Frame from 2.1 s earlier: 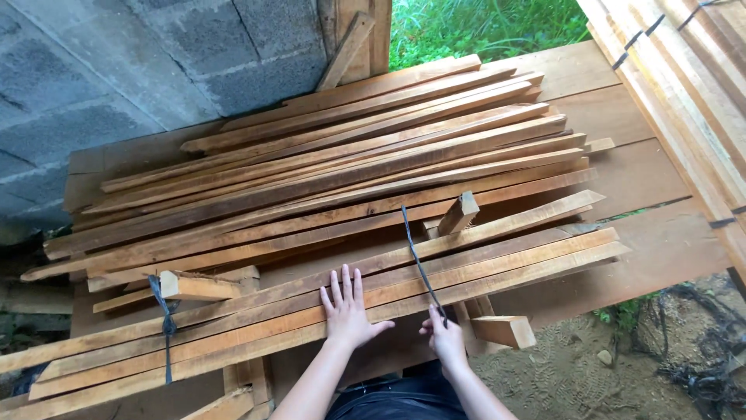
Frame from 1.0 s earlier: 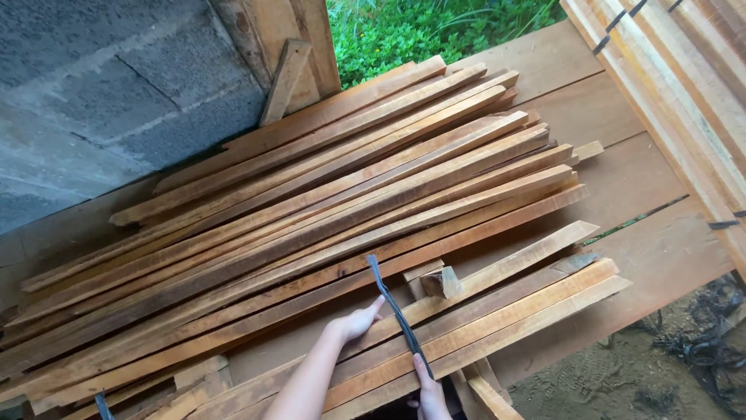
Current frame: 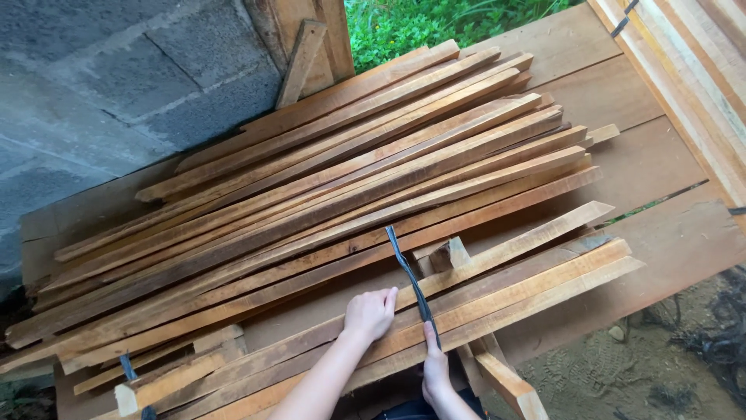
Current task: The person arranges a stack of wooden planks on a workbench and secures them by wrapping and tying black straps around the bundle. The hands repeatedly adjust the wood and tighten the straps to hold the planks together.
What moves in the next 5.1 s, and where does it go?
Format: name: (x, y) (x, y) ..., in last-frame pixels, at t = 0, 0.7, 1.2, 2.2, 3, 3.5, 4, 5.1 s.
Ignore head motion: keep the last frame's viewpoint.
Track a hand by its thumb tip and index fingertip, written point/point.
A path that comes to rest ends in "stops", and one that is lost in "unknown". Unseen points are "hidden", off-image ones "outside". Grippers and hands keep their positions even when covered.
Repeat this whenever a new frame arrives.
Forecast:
bundle of wooden planks: (356, 348) (345, 350) (342, 350) (338, 341) (344, 334) (351, 337) (352, 345) (352, 345)
black strap: (422, 303) (425, 296) (427, 294) (419, 294) (435, 363) (416, 350) (379, 277) (404, 300)
left hand: (395, 290)/(391, 302) (401, 370)/(384, 294) (401, 366)/(386, 291) (400, 358)/(387, 288) (405, 353)/(392, 285) (409, 359)/(392, 286) (388, 278)/(374, 294) (386, 264)/(395, 272)
right hand: (430, 324)/(423, 324) (426, 316)/(421, 324) (426, 312)/(428, 314) (427, 311)/(420, 315) (465, 402)/(461, 410) (420, 345)/(413, 345) (415, 349)/(420, 340) (406, 281)/(397, 294)

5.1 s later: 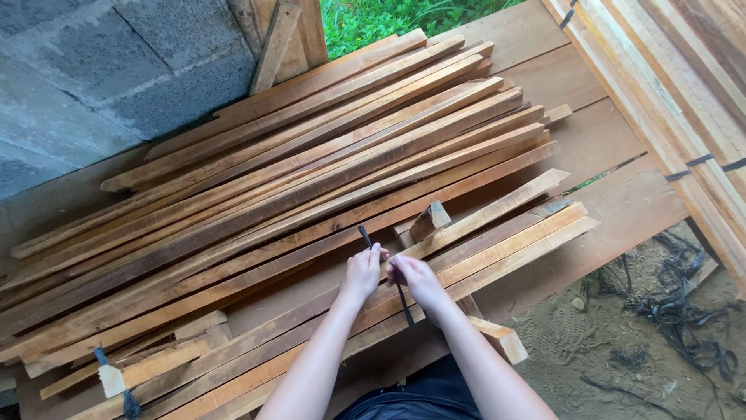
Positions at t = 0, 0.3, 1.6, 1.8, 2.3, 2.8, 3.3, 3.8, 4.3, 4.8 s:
bundle of wooden planks: (338, 329) (338, 329) (352, 328) (353, 328) (353, 336) stops
black strap: (396, 278) (392, 249) (383, 242) (382, 239) (385, 244) (384, 249) (389, 251) (380, 261) (380, 251) (387, 270)
left hand: (378, 244)/(385, 253) (376, 247)/(381, 257) (407, 330)/(373, 272) (390, 290)/(373, 275) (382, 238)/(393, 246) (377, 241)/(384, 249) (384, 249)/(386, 246) (377, 244)/(386, 252) (371, 234)/(381, 247) (364, 229)/(370, 240)
right hand: (398, 258)/(389, 272) (391, 253)/(384, 248) (381, 244)/(380, 248) (378, 244)/(376, 248) (382, 247)/(379, 245) (384, 242)/(378, 246) (387, 257)/(389, 245) (384, 266)/(384, 263) (384, 256)/(379, 257) (402, 293)/(397, 286)

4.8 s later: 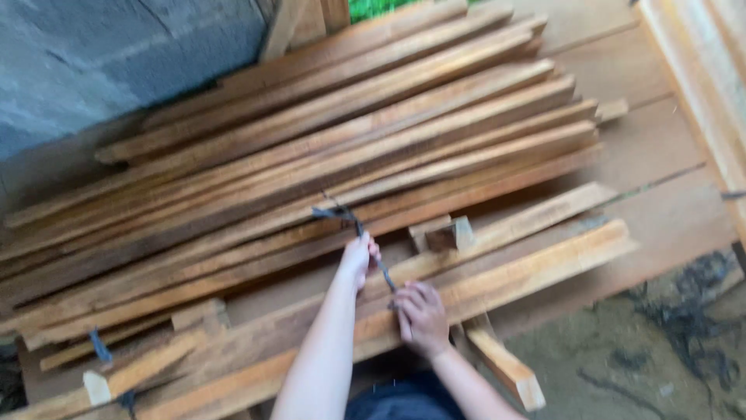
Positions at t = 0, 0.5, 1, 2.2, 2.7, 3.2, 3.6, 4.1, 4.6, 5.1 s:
left hand: (364, 226)/(370, 238) (387, 243)/(393, 260) (375, 244)/(378, 250) (381, 252)/(386, 265) (383, 248)/(387, 262) (399, 267)/(394, 277) (395, 266)/(398, 272) (381, 253)/(387, 268) (378, 252)/(383, 265) (378, 250)/(386, 261)
right hand: (400, 310)/(395, 302) (400, 298)/(397, 293) (403, 311)/(400, 303) (398, 304)/(397, 299) (400, 308)/(399, 302) (397, 308)/(396, 303) (395, 306)/(394, 300) (396, 298)/(395, 296) (401, 311)/(397, 309) (401, 279)/(393, 280)

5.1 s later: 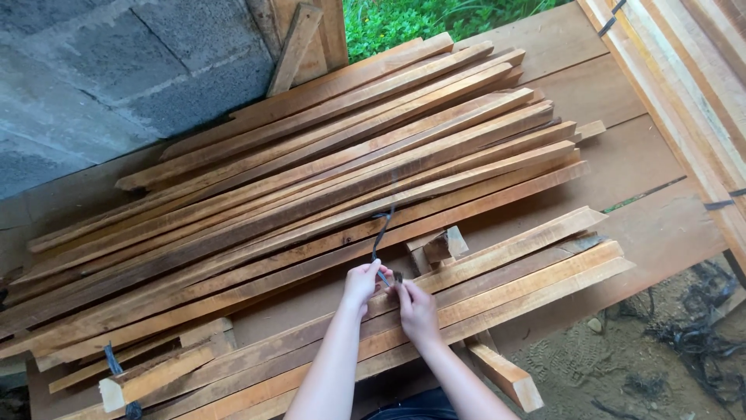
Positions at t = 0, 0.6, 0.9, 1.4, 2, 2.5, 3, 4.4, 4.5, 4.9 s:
left hand: (378, 262)/(386, 272) (389, 256)/(398, 258) (383, 285)/(393, 277) (375, 290)/(378, 287) (384, 281)/(387, 281) (391, 286)/(391, 286) (392, 283)/(396, 284) (387, 258)/(389, 264) stops
right hand: (398, 285)/(392, 286) (388, 279)/(386, 281) (386, 274)/(383, 283) (389, 278)/(389, 286) (383, 282)/(393, 280) (398, 286)/(397, 283) (385, 293)/(398, 300) (401, 300)/(406, 307) (402, 300)/(404, 301) (406, 289)/(397, 291)

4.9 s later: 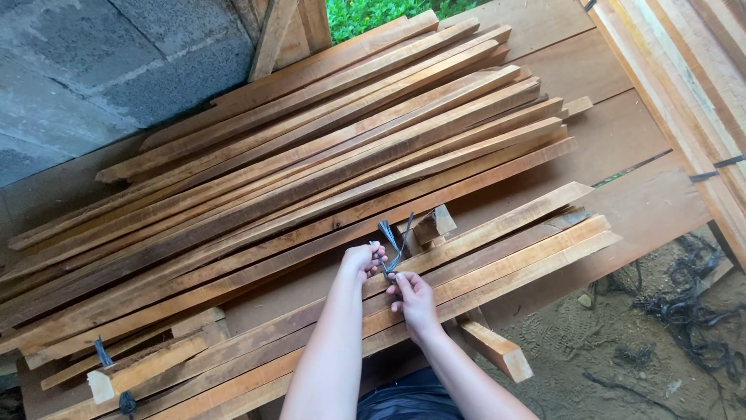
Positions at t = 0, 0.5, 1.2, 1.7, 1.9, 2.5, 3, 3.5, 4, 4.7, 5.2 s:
bundle of wooden planks: (342, 329) (342, 329) (342, 329) (342, 329) (342, 329) (342, 329) (332, 325) (335, 324) (312, 330) (306, 326) (310, 331)
left hand: (377, 242)/(382, 250) (371, 241)/(375, 245) (367, 236)/(372, 241) (375, 238)/(378, 240) (381, 255)/(381, 259) (393, 270)/(392, 272) (372, 355)/(334, 309) (359, 352)/(336, 307) (302, 370)/(286, 313) (314, 365)/(289, 307) (336, 362)/(341, 360)
right hand: (399, 275)/(391, 277) (396, 277)/(394, 285) (397, 291)/(399, 287) (374, 258)/(379, 254) (379, 246)/(384, 243) (379, 243)/(383, 241) (385, 325)/(391, 279) (406, 332)/(396, 282) (410, 333)/(396, 276) (379, 330)/(380, 268) (314, 309)/(343, 284)

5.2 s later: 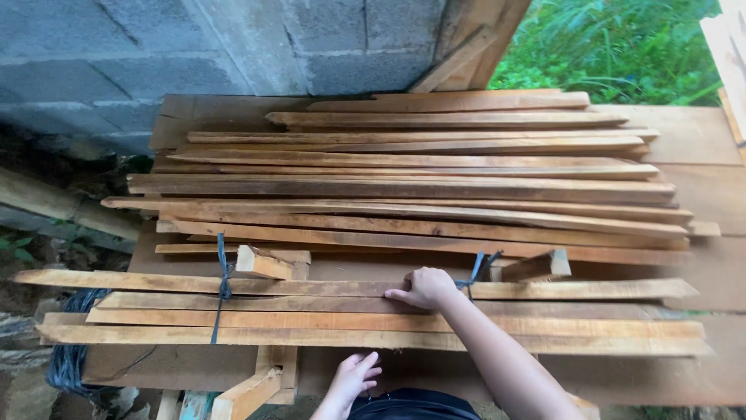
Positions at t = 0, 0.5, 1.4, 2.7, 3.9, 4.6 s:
bundle of wooden planks: (371, 315) (372, 323) (357, 347) (378, 347) (406, 362) (361, 362)
left hand: (375, 355)/(378, 356) (365, 359)/(364, 360) (353, 344)/(361, 339) (382, 365)/(379, 324) (513, 346)/(485, 338) (390, 360)/(400, 363)
right hand: (385, 297)/(411, 290) (393, 306)/(413, 289) (389, 377)/(409, 329) (429, 376)/(431, 325) (519, 357)/(479, 340) (425, 408)/(412, 409)

